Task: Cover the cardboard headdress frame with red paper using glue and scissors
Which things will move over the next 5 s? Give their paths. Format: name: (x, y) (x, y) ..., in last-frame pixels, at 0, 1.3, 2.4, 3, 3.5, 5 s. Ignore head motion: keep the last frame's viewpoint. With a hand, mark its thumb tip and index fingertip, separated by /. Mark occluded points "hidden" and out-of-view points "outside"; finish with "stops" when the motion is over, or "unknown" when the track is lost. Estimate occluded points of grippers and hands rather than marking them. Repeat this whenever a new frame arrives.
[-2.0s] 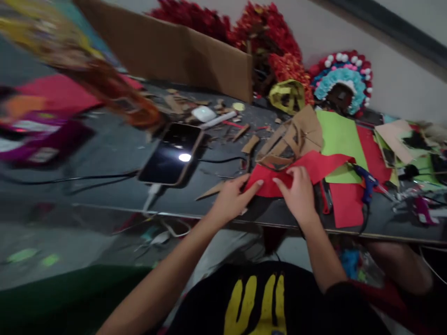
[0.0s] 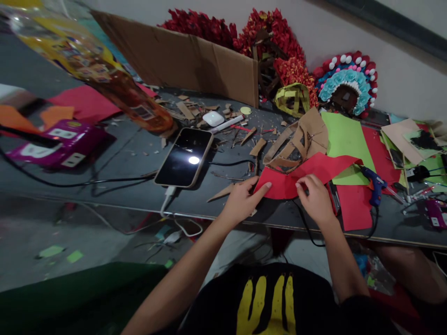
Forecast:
cardboard headdress frame: (300, 141) (301, 142) (301, 145) (296, 134) (293, 134) (290, 130)
blue hot glue gun: (374, 181) (374, 181) (376, 183) (399, 183) (320, 208) (319, 200)
left hand: (270, 184)/(266, 191) (269, 184)/(267, 188) (272, 189)/(271, 184) (275, 185)/(275, 182) (284, 187)/(283, 185) (281, 186)/(281, 184)
right hand: (298, 184)/(296, 186) (304, 189)/(300, 188) (379, 186)/(382, 191) (395, 189)/(393, 190) (317, 216)/(318, 205) (312, 211)/(312, 201)

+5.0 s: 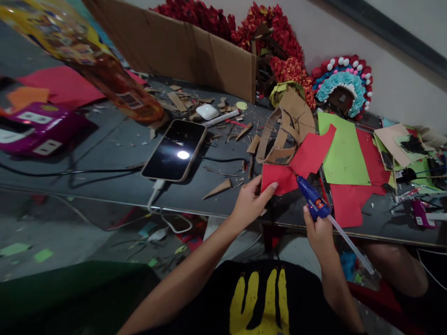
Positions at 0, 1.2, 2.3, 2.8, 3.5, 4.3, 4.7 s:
cardboard headdress frame: (286, 128) (289, 126) (292, 125) (291, 126) (283, 119) (282, 123) (282, 124)
blue hot glue gun: (313, 198) (324, 200) hidden (370, 186) (366, 183) stops
red utility knife: (325, 193) (325, 193) (325, 193) (325, 193) (330, 191) (310, 192) (308, 195)
left hand: (276, 184)/(276, 182) (275, 182)/(275, 180) (274, 182)/(274, 180) (275, 182)/(275, 180) (268, 178)/(267, 177) (272, 181)/(273, 183) (271, 181)/(273, 180)
right hand: (305, 209)/(306, 199) (315, 209)/(313, 209) unknown

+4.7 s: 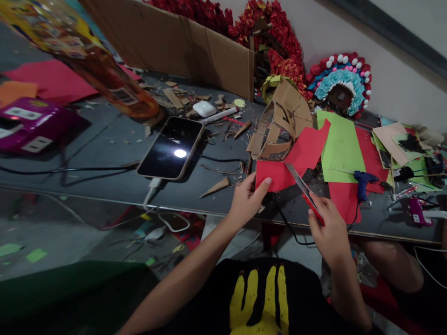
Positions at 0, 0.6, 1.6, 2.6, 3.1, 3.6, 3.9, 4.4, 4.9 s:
cardboard headdress frame: (281, 121) (282, 121) (288, 121) (288, 121) (289, 119) (294, 124) (290, 119) (295, 119) (293, 116)
red utility knife: (307, 193) (310, 197) (327, 192) (321, 203) (325, 190) (323, 199) (317, 203) (322, 203) (326, 201)
right hand: (313, 211)/(308, 192) (315, 215)/(311, 196) (332, 209)/(329, 191) (327, 220)/(322, 203) (329, 206)/(326, 189) (327, 217)/(324, 199) (322, 222)/(320, 203) (327, 223)/(326, 205) (329, 224)/(327, 206)

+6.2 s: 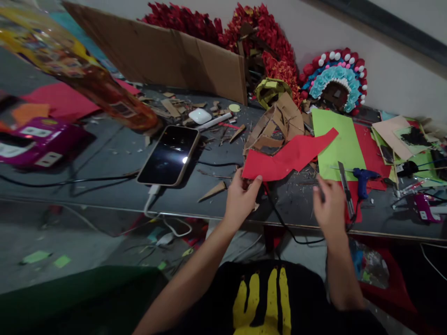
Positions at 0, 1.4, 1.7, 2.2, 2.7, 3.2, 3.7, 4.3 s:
red paper strip: (288, 159) (285, 159) (286, 159) (284, 159) (295, 168) (290, 180) (283, 189) (302, 193)
cardboard headdress frame: (278, 126) (274, 128) (274, 128) (276, 123) (300, 117) (305, 120) (309, 137) (316, 152)
left hand: (261, 175)/(256, 172) (263, 176)/(262, 177) (263, 177)/(262, 180) (260, 176)/(258, 177) (263, 183)/(254, 192) (263, 184)/(253, 193) (248, 179)/(245, 181) (247, 177)/(244, 180)
right hand: (317, 188)/(317, 175) (288, 180)/(279, 165) (286, 188)/(278, 180) (307, 193)/(306, 194) (335, 168)/(330, 161) (307, 198)/(296, 193) (297, 218)/(287, 216) (325, 201)/(334, 187)

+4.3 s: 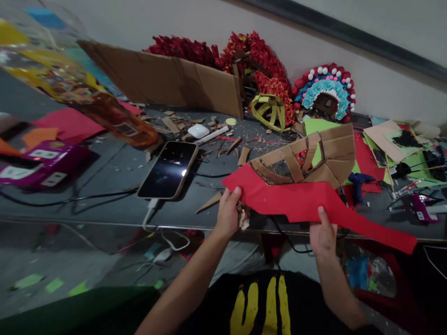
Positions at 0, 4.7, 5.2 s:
red paper strip: (297, 199) (266, 202) (267, 199)
cardboard headdress frame: (309, 158) (291, 155) (289, 155)
blue hot glue gun: (359, 182) hidden (400, 164)
light green paper sheet: (321, 128) hidden (360, 161)
left hand: (243, 186)/(241, 189) (275, 199)/(267, 191) (274, 199)/(267, 194)

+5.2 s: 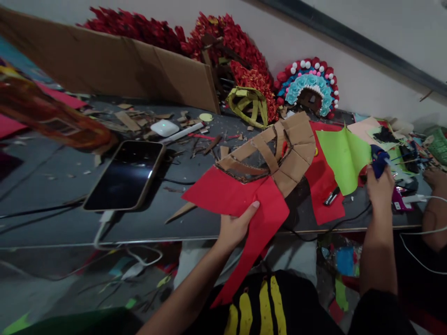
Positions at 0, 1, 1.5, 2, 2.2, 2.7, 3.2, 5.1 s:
red paper strip: (249, 202) (254, 191) (254, 191) (254, 191) (254, 191) (254, 191) (265, 190) hidden
blue hot glue gun: (379, 160) (348, 172) (352, 173) (379, 185) (376, 185) (350, 181) (317, 165) (302, 197)
light green paper sheet: (344, 157) (325, 156) (329, 174) (340, 103) (332, 112) stops
left hand: (257, 201)/(250, 196) (339, 172)/(330, 168) (331, 172)/(325, 178) (329, 120)/(324, 122) (319, 117)/(316, 115) (237, 201)/(232, 213) (226, 197)/(222, 193) unknown
right hand: (368, 167)/(373, 164) (334, 181)/(333, 184) (342, 182)/(341, 179) (369, 187)/(368, 186) (364, 187)/(363, 186) (337, 190)/(339, 183) (309, 176)/(310, 166) (297, 209)/(297, 201)

